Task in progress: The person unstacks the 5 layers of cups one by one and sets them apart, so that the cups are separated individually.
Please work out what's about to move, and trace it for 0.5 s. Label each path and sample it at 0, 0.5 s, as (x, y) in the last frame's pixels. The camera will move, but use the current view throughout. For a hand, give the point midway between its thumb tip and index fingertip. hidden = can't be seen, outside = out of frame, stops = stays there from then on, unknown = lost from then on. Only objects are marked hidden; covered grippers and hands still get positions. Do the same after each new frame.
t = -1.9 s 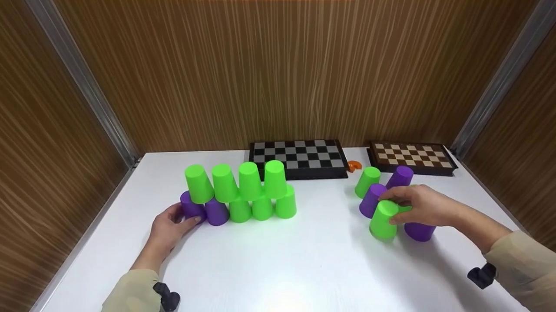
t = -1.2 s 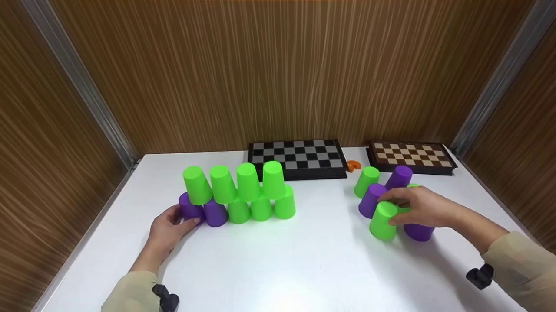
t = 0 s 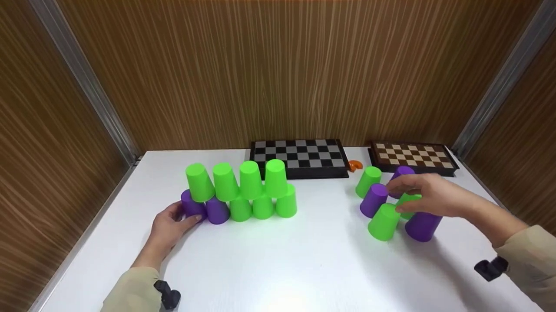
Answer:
right hand: (394, 198) (343, 168)

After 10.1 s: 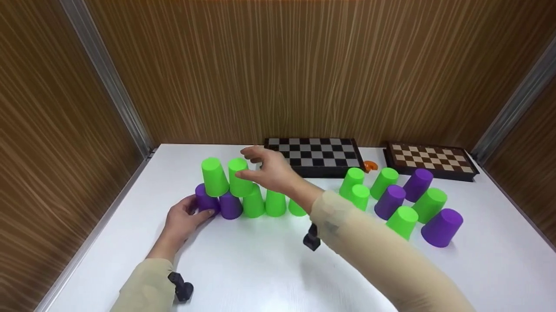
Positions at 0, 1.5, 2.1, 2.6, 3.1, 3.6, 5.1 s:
green plastic cup: (240, 177) (345, 189) (360, 211) (364, 218) (367, 221) (369, 215) (369, 215)
green plastic cup: (215, 177) (215, 177) (215, 177) (215, 177) (215, 177) (215, 177) (231, 173)
right hand: (244, 162) (348, 178) (364, 199) (366, 207) (367, 212) (371, 205) (231, 160)

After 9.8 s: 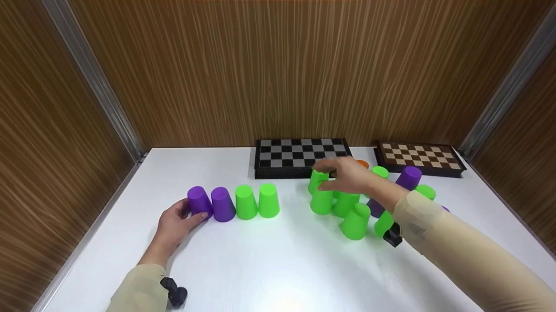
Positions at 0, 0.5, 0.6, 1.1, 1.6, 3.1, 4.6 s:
green plastic cup: (268, 200) (268, 200) (268, 200) (278, 205) (314, 208) (328, 219) (326, 219)
green plastic cup: (246, 201) (246, 201) (246, 201) (246, 201) (246, 201) (246, 201) (260, 183)
right hand: (319, 178) (272, 184) (268, 186) (277, 193) (312, 197) (328, 206) (259, 173)

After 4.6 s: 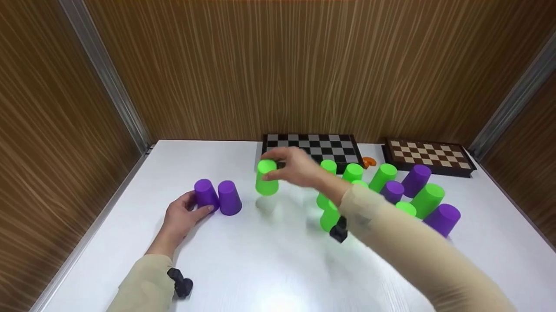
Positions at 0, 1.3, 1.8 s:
green plastic cup: (267, 178) (304, 175) (305, 177)
right hand: (267, 167) (306, 163) (309, 161)

